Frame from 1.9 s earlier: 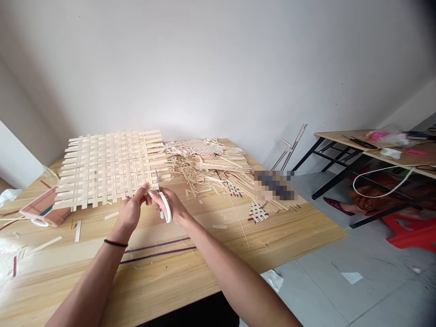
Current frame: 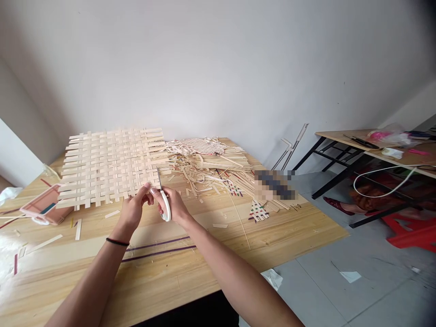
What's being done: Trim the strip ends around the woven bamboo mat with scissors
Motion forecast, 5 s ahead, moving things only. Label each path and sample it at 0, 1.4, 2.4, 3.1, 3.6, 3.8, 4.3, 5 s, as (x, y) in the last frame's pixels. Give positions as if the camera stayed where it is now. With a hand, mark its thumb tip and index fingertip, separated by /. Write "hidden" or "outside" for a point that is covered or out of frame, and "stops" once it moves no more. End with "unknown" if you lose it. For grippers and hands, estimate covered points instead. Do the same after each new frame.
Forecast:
woven bamboo mat: (113, 167) (119, 167) (123, 167) (119, 160) (119, 160) (121, 161) stops
left hand: (150, 184)/(151, 197) (151, 186)/(150, 197) (150, 185)/(150, 196) (152, 189)/(149, 206) (154, 189)/(150, 206) (154, 189)/(150, 206) (155, 189)/(150, 206) (154, 189)/(153, 201)
right hand: (149, 190)/(154, 200) (149, 190)/(154, 200) (154, 185)/(155, 194) stops

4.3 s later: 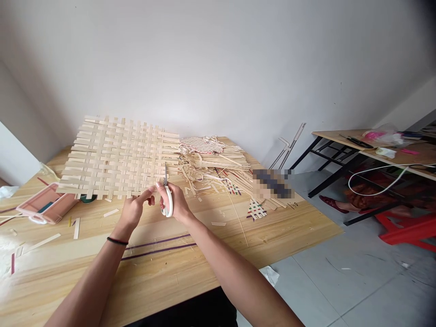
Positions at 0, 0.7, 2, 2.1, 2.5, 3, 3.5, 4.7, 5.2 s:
woven bamboo mat: (120, 159) (120, 161) (139, 163) (140, 164) (141, 163) (138, 159) stops
white-handled scissors: (168, 190) (167, 190) (175, 181) stops
right hand: (156, 183)/(158, 195) (156, 182)/(158, 195) (165, 173)/(165, 184) (165, 174)/(165, 183) (167, 173)/(167, 178) (169, 172)/(168, 179) (171, 173)/(170, 181) (171, 172)/(175, 188) (169, 171)/(171, 183)

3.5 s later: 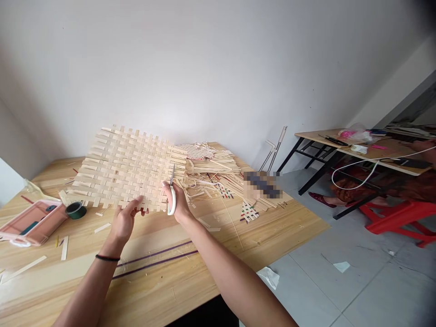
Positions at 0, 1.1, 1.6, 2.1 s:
left hand: (142, 197)/(141, 205) (142, 196)/(142, 204) (139, 197)/(136, 201) (130, 196)/(124, 204)

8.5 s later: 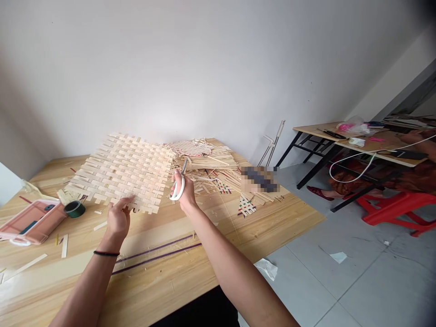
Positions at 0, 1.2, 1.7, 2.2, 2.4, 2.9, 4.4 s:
woven bamboo mat: (125, 172) (110, 171) (108, 169) (104, 168) (105, 167) (108, 169) (93, 175)
white-handled scissors: (181, 180) (167, 188) (168, 188) (164, 193) stops
left hand: (133, 194)/(124, 200) (135, 189)/(136, 201) (135, 189)/(136, 199) (133, 188)/(137, 196) (134, 188)/(137, 197) (135, 189)/(138, 199) (126, 186)/(129, 203)
right hand: (174, 168)/(172, 178) (156, 186)/(160, 187) (157, 181)/(161, 186) (150, 189)/(158, 195) (150, 190)/(159, 196) (150, 190)/(158, 196) (149, 189)/(154, 194)

